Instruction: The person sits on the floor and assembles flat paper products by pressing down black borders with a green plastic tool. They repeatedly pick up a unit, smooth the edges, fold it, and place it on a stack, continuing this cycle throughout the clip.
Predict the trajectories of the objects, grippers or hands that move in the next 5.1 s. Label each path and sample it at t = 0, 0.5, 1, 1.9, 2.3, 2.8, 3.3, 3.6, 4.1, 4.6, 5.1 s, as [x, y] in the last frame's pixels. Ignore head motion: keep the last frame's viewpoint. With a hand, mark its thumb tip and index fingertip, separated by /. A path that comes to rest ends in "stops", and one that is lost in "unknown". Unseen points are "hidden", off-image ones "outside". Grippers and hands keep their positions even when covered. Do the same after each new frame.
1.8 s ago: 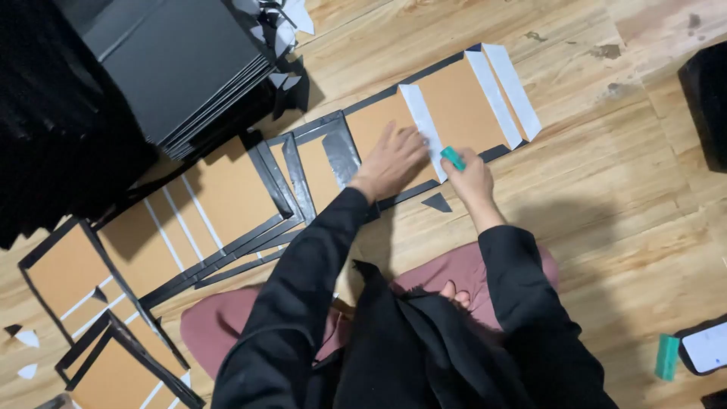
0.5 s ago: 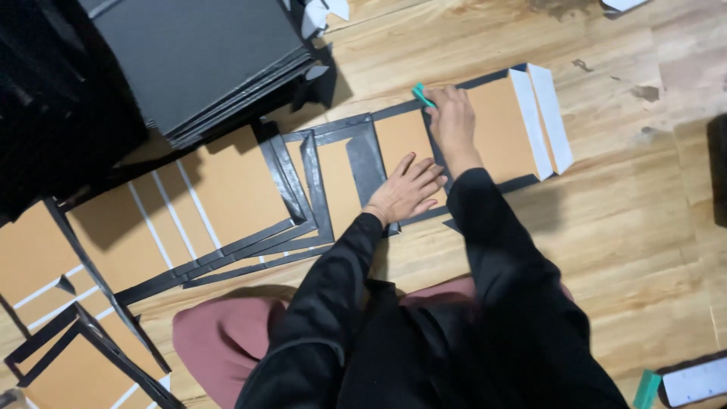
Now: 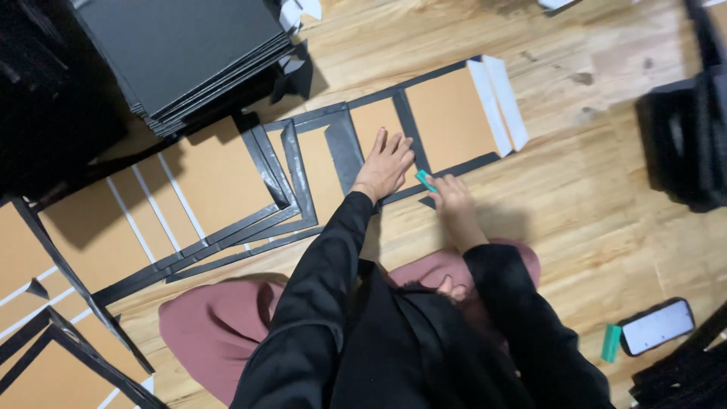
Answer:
green plastic tool: [426, 180] [422, 187] [422, 188] [420, 189] [436, 196] [316, 210] [282, 207] [295, 199] [327, 203] [319, 215] [311, 241]
tan cover board with black border: [159, 207] [159, 207] [159, 207] [159, 207] [159, 207] [159, 208] [159, 212] [160, 211] [184, 207] [189, 208] [191, 207]
left hand: [405, 171]/[408, 155] [380, 264]/[393, 241] [358, 267]/[358, 242] [356, 264]/[354, 236] [317, 233]/[304, 198] [272, 220]/[269, 195] [271, 210]/[262, 192] [266, 207]/[261, 196] [289, 217]/[289, 207] [289, 218]/[301, 200] [293, 222]/[303, 209]
right hand: [428, 191]/[427, 180] [428, 203]/[426, 190] [437, 217]/[426, 196] [429, 208]/[425, 191] [437, 209]/[436, 193] [306, 220]/[306, 205] [275, 216]/[278, 202] [283, 205]/[291, 205] [313, 207]/[321, 212] [309, 219]/[320, 219] [308, 241]/[306, 222]

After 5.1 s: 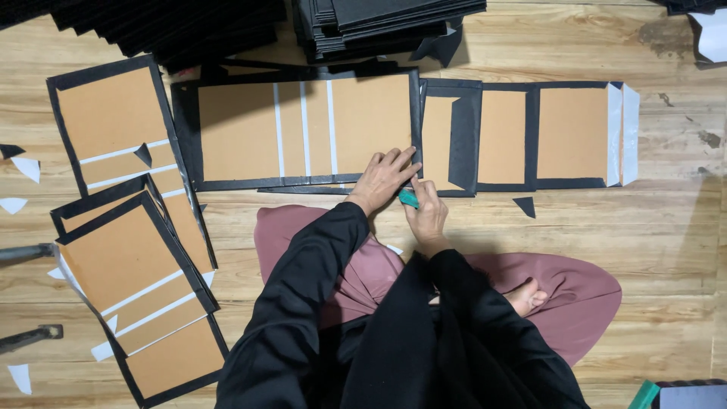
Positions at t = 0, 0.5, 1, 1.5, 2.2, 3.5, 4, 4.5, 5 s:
green plastic tool: [408, 199] [410, 200] [410, 201] [410, 202] [476, 181] [468, 163] [483, 184] [476, 159] [468, 102]
tan cover board with black border: [306, 130] [306, 129] [306, 128] [305, 129] [306, 127] [338, 136] [334, 138] stops
stack of black-bordered cover boards: [441, 135] [441, 135] [441, 135] [441, 135] [441, 135] [459, 134] [464, 124] [467, 120] [460, 118]
left hand: [405, 174]/[419, 166] [407, 177]/[417, 167] [408, 177]/[408, 174] [407, 178]/[410, 172] [406, 193]/[414, 162] [409, 181]/[433, 148] [460, 156]/[463, 156] [447, 173]/[462, 153] [447, 183]/[464, 157]
right hand: [404, 198]/[412, 179] [403, 200]/[410, 182] [404, 201]/[409, 183] [405, 202]/[409, 185] [457, 181]/[471, 168] [447, 169]/[457, 166] [469, 169]/[470, 173] [486, 164]/[484, 162] [473, 110]/[472, 103]

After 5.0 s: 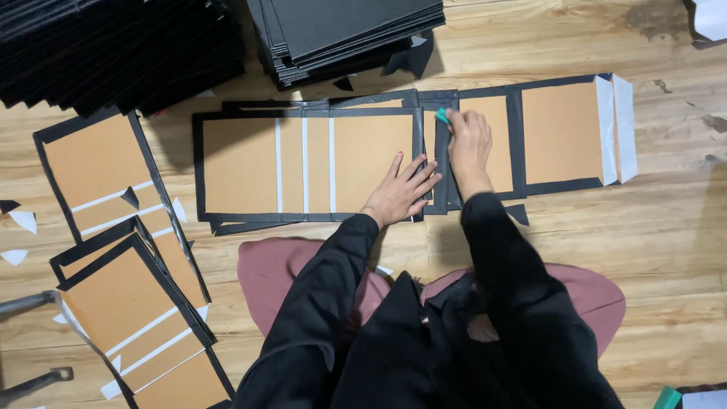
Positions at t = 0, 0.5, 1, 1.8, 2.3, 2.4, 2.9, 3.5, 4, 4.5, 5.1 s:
green plastic tool: [443, 116] [456, 156] [420, 166] [468, 164] [558, 163] [552, 162] [454, 172] [612, 183] [588, 186] [588, 182] [592, 144]
tan cover board with black border: [306, 165] [306, 165] [305, 174] [352, 171] [434, 173] [423, 173] [340, 186] [286, 190] stops
stack of black-bordered cover boards: [433, 142] [433, 142] [433, 142] [358, 117] [424, 147] [417, 145] [333, 156] [292, 129] stops
tan cover board with black border: [561, 133] [561, 133] [561, 133] [561, 133] [561, 133] [561, 133] [561, 133] [515, 141] [489, 135] [485, 129] [456, 143]
left hand: [428, 202]/[442, 175] [429, 208]/[432, 160] [233, 176]/[202, 174] [253, 167]/[232, 170] [315, 172]/[286, 172] [312, 167]/[292, 161] [250, 175]/[226, 180] [504, 207]/[511, 170] [482, 188]/[476, 162] [557, 162]/[583, 154] [551, 176]/[567, 153]
right hand: [450, 123]/[447, 116] [464, 163]/[463, 150] [403, 173]/[433, 168] [449, 171]/[470, 175] [534, 171]/[549, 175] [525, 172]/[543, 174] [440, 180]/[455, 177] [590, 180]/[609, 177] [565, 185]/[586, 183] [556, 189]/[566, 185] [578, 155]/[586, 145]

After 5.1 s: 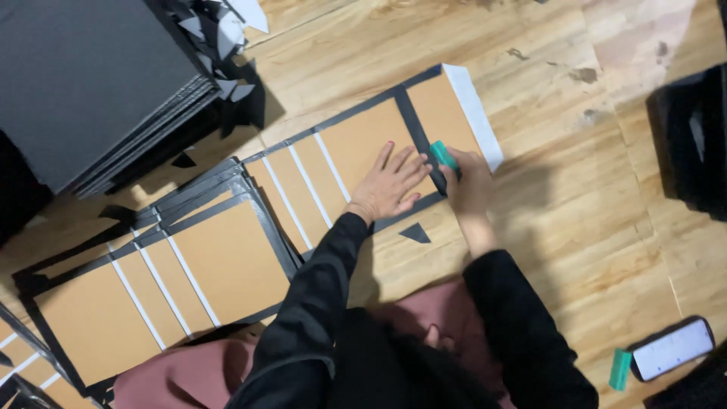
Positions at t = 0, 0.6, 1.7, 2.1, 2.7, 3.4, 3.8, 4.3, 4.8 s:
green plastic tool: [443, 156] [441, 163] [453, 174] [458, 182] [394, 94] [460, 208] [492, 238] stops
tan cover board with black border: [165, 292] [165, 292] [165, 292] [165, 292] [165, 292] [165, 292] [180, 269] [176, 281] [189, 286]
tan cover board with black border: [446, 116] [446, 116] [393, 132] [397, 149] stops
left hand: [420, 196]/[429, 166] [413, 186]/[417, 166] [444, 167]/[461, 148] [417, 208]/[431, 174] [417, 202]/[422, 175] [252, 253]/[227, 225] [65, 356]/[26, 370] [64, 346]/[41, 361] [93, 348]/[60, 359]
right hand: [441, 165]/[448, 150] [443, 176]/[447, 167] [443, 191]/[455, 182] [461, 180]/[454, 176] [399, 101]/[393, 90] [464, 255]/[459, 231] [320, 259]/[322, 245] [237, 263]/[275, 241] [265, 268]/[283, 245]

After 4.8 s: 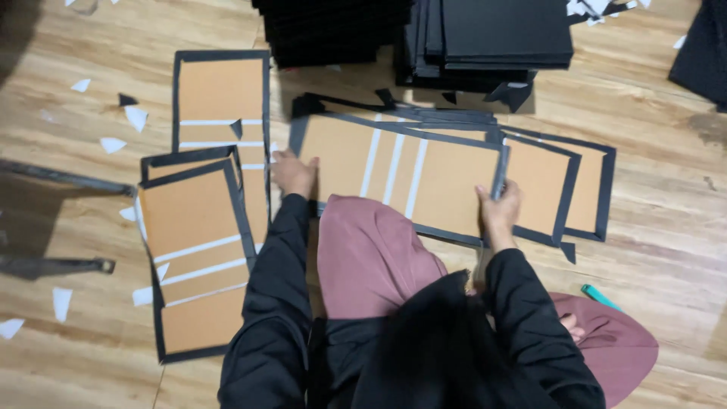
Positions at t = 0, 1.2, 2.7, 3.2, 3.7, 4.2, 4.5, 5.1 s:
tan cover board with black border: [393, 170] [148, 243] [180, 242] stops
stack of black-bordered cover boards: [403, 117] [395, 169] [498, 179] [511, 182] [519, 212] [528, 217] [522, 206] [509, 252]
left hand: [316, 161]/[286, 153] [196, 201]/[184, 191] [424, 147]/[398, 140] [433, 151]/[410, 143] [454, 168]/[422, 155] [443, 183]/[422, 141] [446, 179]/[415, 138] [529, 195]/[460, 210]
right hand: [480, 188]/[503, 182] [488, 174]/[501, 177] [589, 181]/[617, 184] [605, 174]/[624, 194] [626, 243]/[648, 247] [616, 286]/[626, 290] [604, 277]/[607, 271] [590, 328]/[593, 316]

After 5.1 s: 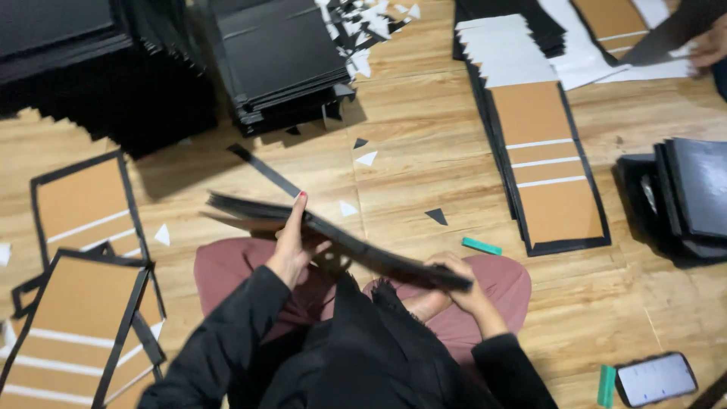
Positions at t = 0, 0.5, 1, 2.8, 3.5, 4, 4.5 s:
stack of black-bordered cover boards: [344, 242] [373, 192] outside [260, 35] stops
stack of tan boards with white flaps: [540, 143] [540, 143] [540, 143] hidden [516, 119] [515, 75] [404, 25]
black paper strip: [265, 170] [265, 170] [265, 170] [373, 102] [367, 110] [367, 110] hidden
bunch of black and white paper scraps: [361, 170] [361, 170] [361, 170] [349, 66] [353, 55] [353, 55] hidden
left hand: [306, 189]/[291, 223] [332, 172]/[329, 152] outside [377, 85]/[365, 63] [481, 138]/[454, 133] [490, 154]/[493, 149] [361, 118]/[394, 110]
right hand: [428, 278]/[426, 266] [493, 279]/[480, 274] [286, 30]/[263, 20] unknown

